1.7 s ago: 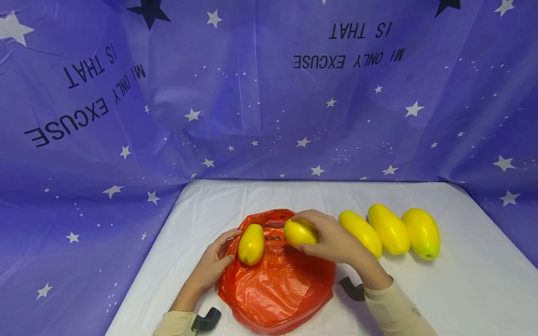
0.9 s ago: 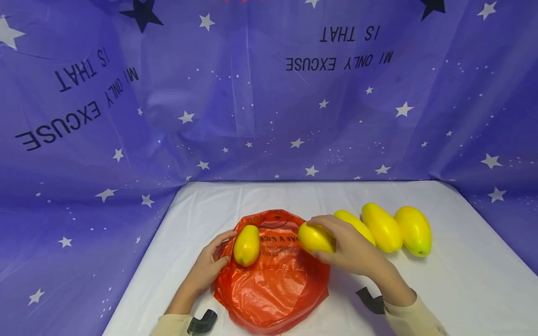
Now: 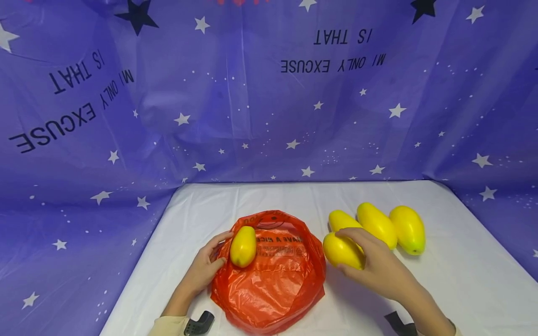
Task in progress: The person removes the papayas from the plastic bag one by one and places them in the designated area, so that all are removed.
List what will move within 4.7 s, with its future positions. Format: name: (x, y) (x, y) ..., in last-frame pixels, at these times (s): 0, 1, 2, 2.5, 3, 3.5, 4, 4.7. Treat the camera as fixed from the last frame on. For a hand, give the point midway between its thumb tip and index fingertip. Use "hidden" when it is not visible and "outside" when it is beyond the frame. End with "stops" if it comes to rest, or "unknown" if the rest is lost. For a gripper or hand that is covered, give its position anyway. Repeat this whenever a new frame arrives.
yellow papaya: (344, 252) (376, 279) (388, 283) stops
right hand: (337, 251) (367, 276) (383, 277) (385, 273) (368, 256) (331, 240) (299, 232) (267, 225)

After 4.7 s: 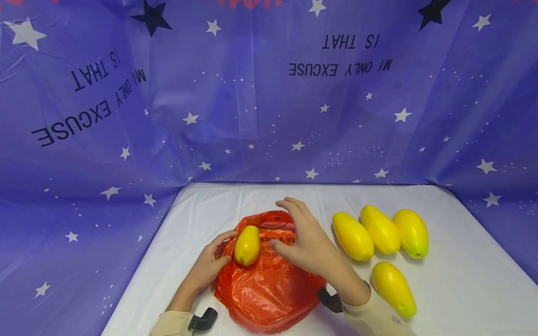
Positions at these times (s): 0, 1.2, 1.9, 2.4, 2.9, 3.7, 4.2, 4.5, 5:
yellow papaya: (247, 245) (246, 246) (251, 255) (261, 254) (266, 256) (291, 256) (316, 250) (331, 248) (357, 245)
right hand: (273, 223) (242, 245) (239, 254) (248, 258) (252, 262) (279, 262) (304, 255) (321, 251) (349, 247)

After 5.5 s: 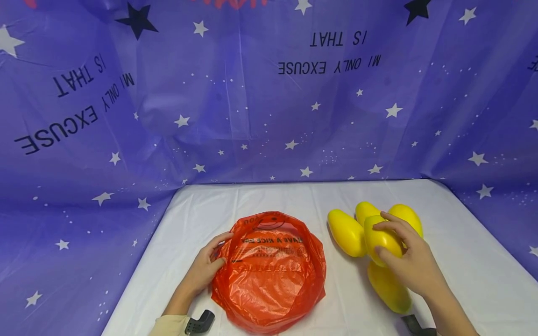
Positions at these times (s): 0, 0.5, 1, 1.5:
yellow papaya: (382, 241) (402, 246) (412, 259) (413, 268)
right hand: (375, 239) (397, 245) (406, 257) (404, 265)

